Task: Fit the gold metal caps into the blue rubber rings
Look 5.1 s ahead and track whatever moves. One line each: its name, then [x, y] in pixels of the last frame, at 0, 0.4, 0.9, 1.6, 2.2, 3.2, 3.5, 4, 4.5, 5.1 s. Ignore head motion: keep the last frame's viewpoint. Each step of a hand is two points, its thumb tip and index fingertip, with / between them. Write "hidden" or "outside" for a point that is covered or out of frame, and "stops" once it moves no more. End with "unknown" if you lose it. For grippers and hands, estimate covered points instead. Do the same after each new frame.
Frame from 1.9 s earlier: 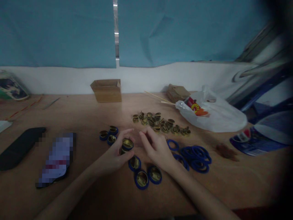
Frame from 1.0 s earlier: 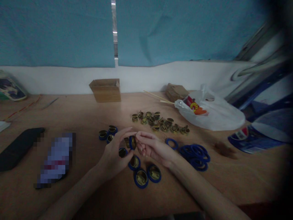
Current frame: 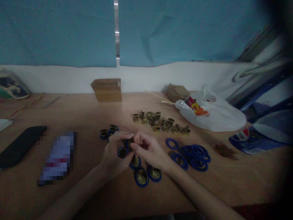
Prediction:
gold cap in blue ring: [131, 144] [130, 142] [134, 141] [132, 141] [119, 131] stops
blue rubber ring: [172, 144] [172, 144] [172, 144] [172, 144] [172, 144] [172, 144] [172, 144] [163, 124] [157, 126] [143, 132]
gold metal cap: hidden hidden hidden hidden hidden hidden hidden hidden [160, 124] [144, 131]
left hand: [132, 147]/[129, 136] [134, 146]/[130, 134] [134, 144]/[135, 129] [137, 149]/[134, 132] [120, 135]/[124, 125] [134, 148]/[138, 146] [134, 148]/[138, 147] [133, 147]/[136, 146] [131, 145]/[134, 146] [132, 136]/[135, 135]
right hand: [130, 144]/[138, 147] [131, 143]/[137, 146] [137, 133]/[138, 140] [136, 139]/[140, 135] [152, 123]/[156, 122] [175, 144]/[175, 142] [174, 145]/[170, 141] [164, 126]/[162, 122] [159, 125]/[159, 124] [149, 131]/[143, 130]

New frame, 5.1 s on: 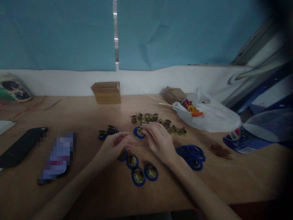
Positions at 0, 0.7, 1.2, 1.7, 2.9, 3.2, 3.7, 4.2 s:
blue rubber ring: [140, 133] [132, 138] [131, 140] [133, 139] [130, 136] [124, 131] [127, 134] [127, 135]
gold metal cap: [141, 131] [133, 138] [131, 142] [133, 141] [130, 135] [124, 130] [127, 133] [127, 134]
left hand: [129, 137]/[133, 135] [128, 138]/[133, 137] [129, 137]/[132, 140] [130, 136]/[133, 139] [129, 136]/[131, 130] [127, 135]/[121, 125] [130, 138]/[125, 129] [130, 139]/[125, 130]
right hand: [146, 132]/[140, 130] [140, 135]/[137, 132] [137, 140]/[133, 139] [138, 138]/[134, 138] [137, 140]/[133, 134] [144, 134]/[145, 135] [139, 144]/[142, 141] [140, 144]/[141, 139]

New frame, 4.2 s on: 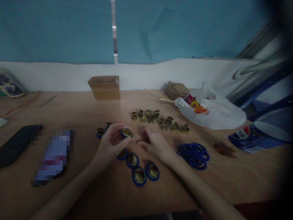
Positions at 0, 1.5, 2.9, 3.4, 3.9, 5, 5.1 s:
blue rubber ring: [127, 133] hidden hidden hidden [122, 138] [127, 135] [128, 136]
left hand: [130, 137]/[125, 128] [132, 141]/[134, 141] [137, 154]/[131, 150] [134, 156]/[127, 152] [121, 127]/[122, 134] [133, 143]/[127, 129] [133, 143]/[128, 130]
right hand: [140, 142]/[142, 136] [141, 136]/[141, 131] [139, 131]/[142, 139] [141, 126]/[146, 138] [144, 127]/[147, 136] stops

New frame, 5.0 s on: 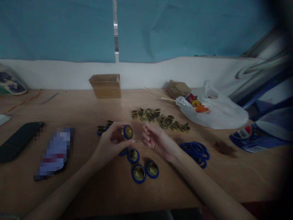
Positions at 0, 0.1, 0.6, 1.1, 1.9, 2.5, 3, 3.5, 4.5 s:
blue rubber ring: [127, 132] [128, 133] [128, 133] [124, 132] [122, 128] [121, 125] stops
gold metal cap: [129, 132] [129, 133] [126, 133] [123, 132] [122, 126] [120, 122] stops
gold cap in blue ring: [122, 152] [122, 152] [122, 152] [122, 152] [122, 152] [122, 152] [122, 152] [128, 156] [128, 153]
left hand: [134, 141]/[128, 127] [133, 141]/[128, 128] [132, 139]/[128, 128] [126, 136]/[125, 126] [114, 135]/[130, 130] [118, 139]/[132, 133] [122, 134]/[130, 132] [141, 163]/[141, 152] [141, 158]/[139, 147]
right hand: [145, 123]/[147, 132] [145, 123]/[147, 132] [145, 123]/[148, 133] [146, 123]/[148, 131] [168, 112]/[167, 121] [160, 119]/[161, 126] [158, 129]/[158, 130] [147, 138]/[147, 140] [146, 137]/[146, 139]

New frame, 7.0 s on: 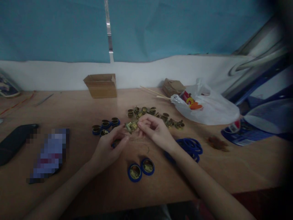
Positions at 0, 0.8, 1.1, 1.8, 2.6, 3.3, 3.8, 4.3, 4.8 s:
gold metal cap: [132, 126] [127, 133] [123, 135] [124, 138] [126, 138] stops
left hand: [127, 138]/[129, 127] [127, 139]/[127, 125] [127, 138]/[125, 126] [131, 142]/[129, 132] [131, 143]/[129, 132] [131, 144]/[126, 127] [130, 143]/[130, 125] [131, 144]/[130, 131] [132, 145]/[131, 131]
right hand: [137, 123]/[139, 125] [128, 133]/[129, 140] [133, 128]/[136, 135] [148, 152]/[145, 146] [152, 150]/[142, 151] [137, 135]/[142, 139] [134, 131]/[137, 137] [136, 130]/[136, 134] [131, 132]/[133, 136]

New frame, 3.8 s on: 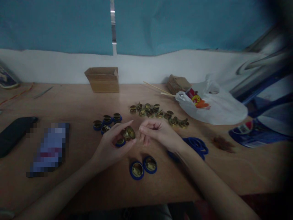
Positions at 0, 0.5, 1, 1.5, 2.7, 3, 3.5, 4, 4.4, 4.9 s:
left hand: [133, 140]/[134, 122] [134, 141]/[133, 128] [135, 142]/[134, 127] [134, 142]/[135, 129] [130, 138]/[134, 130] [130, 138]/[132, 132] [129, 136]/[133, 132] [130, 137]/[130, 126] [133, 142]/[132, 129] [131, 138]/[131, 131]
right hand: [139, 128]/[141, 134] [140, 127]/[140, 132] [135, 128]/[137, 133] [133, 138]/[138, 138] [138, 139]/[129, 142] [139, 139]/[130, 140] [137, 138]/[128, 141] [134, 137]/[129, 137] [135, 133]/[138, 127] [139, 126]/[141, 127]

